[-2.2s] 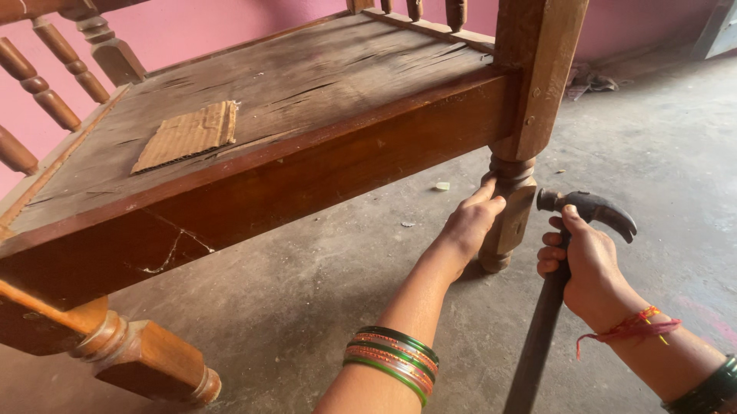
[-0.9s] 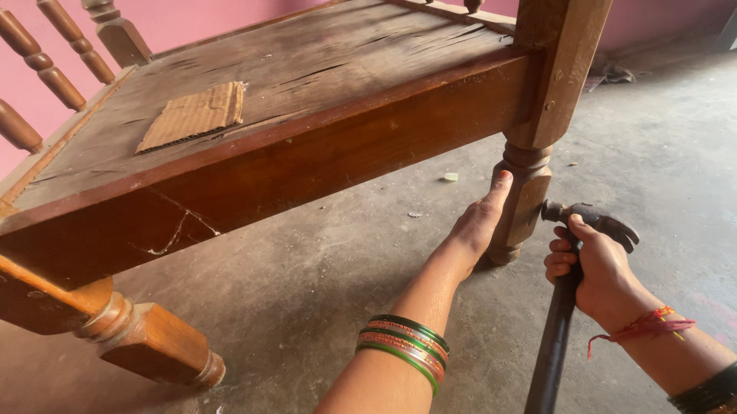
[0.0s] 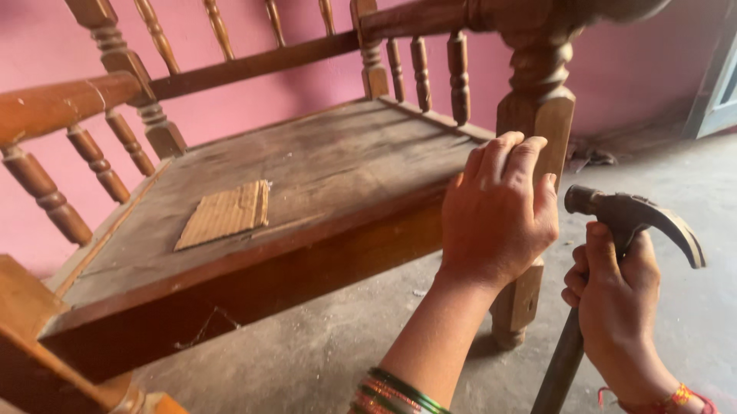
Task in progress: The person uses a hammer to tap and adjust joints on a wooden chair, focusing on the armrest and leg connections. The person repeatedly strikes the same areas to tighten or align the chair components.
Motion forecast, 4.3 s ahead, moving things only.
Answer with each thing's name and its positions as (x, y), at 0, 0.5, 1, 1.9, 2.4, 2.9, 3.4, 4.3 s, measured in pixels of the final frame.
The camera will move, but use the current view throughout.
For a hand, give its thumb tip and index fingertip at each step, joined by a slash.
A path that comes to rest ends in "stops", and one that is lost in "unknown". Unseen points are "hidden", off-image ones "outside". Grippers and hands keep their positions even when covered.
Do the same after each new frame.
claw hammer with dark handle: (623, 215) (640, 196) (616, 213) (614, 217) (630, 181) (679, 121) (735, 39) (735, 38)
left hand: (548, 175)/(533, 138) (544, 179)/(478, 106) (560, 116)/(496, 150) (534, 211)/(479, 161) (548, 147)/(514, 87) (570, 127)/(587, 38) outside outside
right hand: (596, 226)/(593, 235) (607, 209)/(604, 219) (589, 222)/(580, 233) (585, 224)/(579, 238) (600, 190)/(590, 203) (641, 135)/(627, 151) (680, 59)/(668, 73) (681, 63)/(676, 76)

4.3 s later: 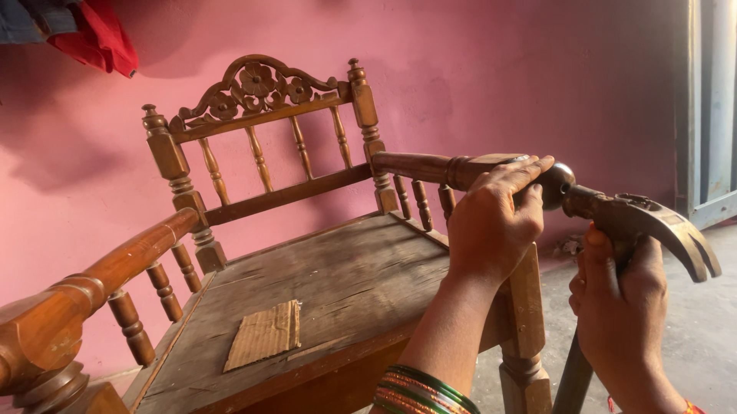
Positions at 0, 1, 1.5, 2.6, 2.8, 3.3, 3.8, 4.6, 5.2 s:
claw hammer with dark handle: (623, 222) (439, 301) (463, 296) (492, 298) (485, 301) (450, 315) (413, 323) (386, 330) (394, 339)
left hand: (533, 186)/(547, 157) (395, 320)/(396, 327) (417, 329)/(404, 301) (425, 337)/(407, 300) (426, 336)/(407, 298) (426, 343)/(402, 295) (389, 373)/(350, 313) (385, 380)/(350, 315) (390, 383)/(353, 311)
right hand: (593, 235)/(596, 240) (424, 325)/(435, 310) (450, 316)/(475, 324) (479, 318)/(508, 334) (473, 323)/(498, 330) (438, 337)/(460, 338) (402, 347)/(428, 347) (378, 354)/(408, 354) (388, 362)/(418, 356)

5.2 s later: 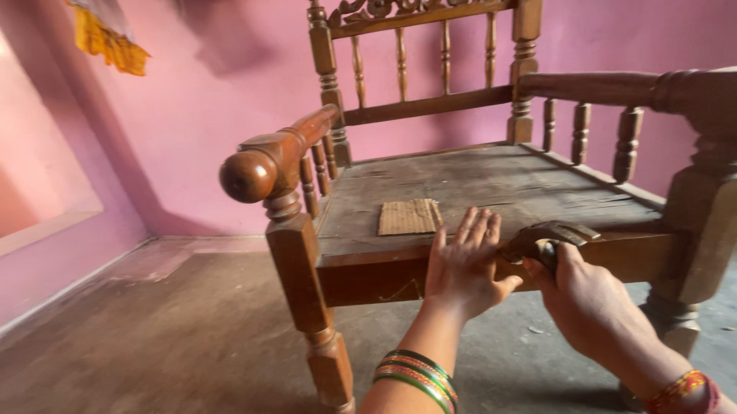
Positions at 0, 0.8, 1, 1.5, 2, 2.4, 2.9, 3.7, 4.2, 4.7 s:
claw hammer with dark handle: (539, 244) (458, 248) (450, 246) (389, 226) (341, 187) (296, 161) (317, 185) (306, 190) (313, 190) (319, 189)
left hand: (520, 283)/(494, 215) (447, 303)/(406, 234) (435, 302)/(396, 235) (378, 257)/(351, 220) (295, 226)/(303, 172) (246, 205)/(244, 161) (269, 208)/(235, 163) (264, 220)/(223, 155) (262, 223)/(217, 155) (263, 227)/(221, 160)
right hand: (531, 260)/(559, 265) (448, 271)/(474, 275) (438, 269)/(462, 275) (374, 255)/(391, 244) (319, 207)/(339, 183) (278, 186)/(300, 172) (293, 206)/(321, 202) (280, 209)/(301, 196) (292, 214)/(312, 203) (298, 213)/(321, 214)

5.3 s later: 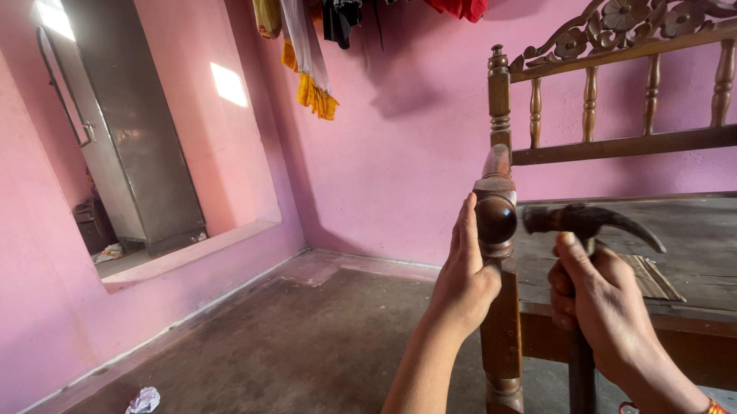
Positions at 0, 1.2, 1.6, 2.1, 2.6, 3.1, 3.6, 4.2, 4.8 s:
left hand: (483, 271)/(465, 193) (502, 254)/(463, 193) (493, 262)/(465, 192) (485, 269)/(468, 191) stops

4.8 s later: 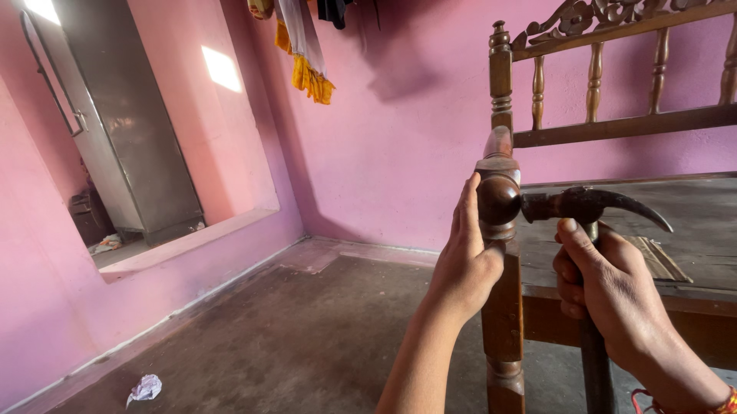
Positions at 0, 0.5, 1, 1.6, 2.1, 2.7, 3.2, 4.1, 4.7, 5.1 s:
claw hammer with dark handle: (583, 206) (585, 206) (580, 234) (575, 293) (577, 309) (588, 355) (605, 355) (647, 369) (669, 397) (683, 400)
left hand: (488, 254)/(469, 172) (486, 254)/(469, 173) (515, 268)/(467, 215) (504, 282)/(487, 274) (500, 287)/(482, 270) (520, 339)/(490, 314) (538, 332)/(492, 317) (547, 307)/(480, 281) (615, 354)/(617, 364) (612, 350)/(614, 363)
right hand: (570, 223)/(564, 255) (571, 219)/(558, 248) (566, 256)/(572, 275) (561, 316)/(577, 318) (561, 332)/(584, 352) (572, 373)/(591, 385) (586, 377)/(600, 369) (627, 386)/(636, 366) outside/(682, 401) outside/(687, 405)

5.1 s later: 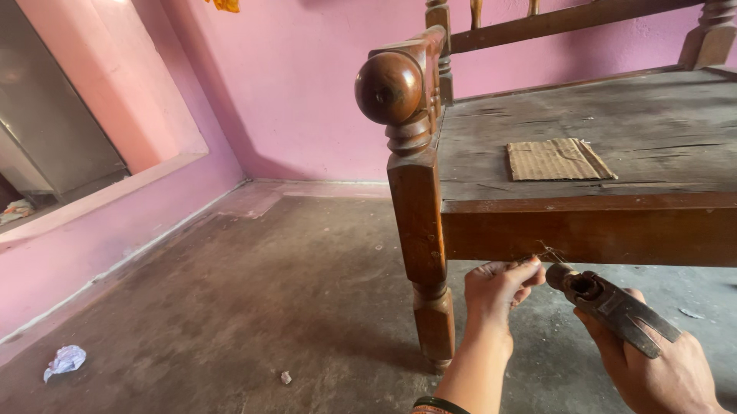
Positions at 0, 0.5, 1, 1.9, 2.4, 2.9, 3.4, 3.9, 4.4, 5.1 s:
claw hammer with dark handle: (601, 301) (577, 291) (582, 291) (625, 257) (630, 249) (633, 244) (656, 226) outside outside hidden
left hand: (536, 261)/(538, 274) (524, 270)/(528, 267) (530, 266)/(526, 272) (540, 217)/(544, 179) (544, 235)/(554, 195) (548, 235)/(552, 194) (567, 232)/(562, 195) (650, 180)/(644, 178) outside outside
right hand: (587, 319)/(605, 306) (568, 309)/(581, 288) (565, 311)/(573, 294) (594, 269)/(599, 246) (604, 267)/(606, 253) (603, 265)/(609, 246) (623, 250)/(631, 224) (726, 168)/(726, 190) outside unknown

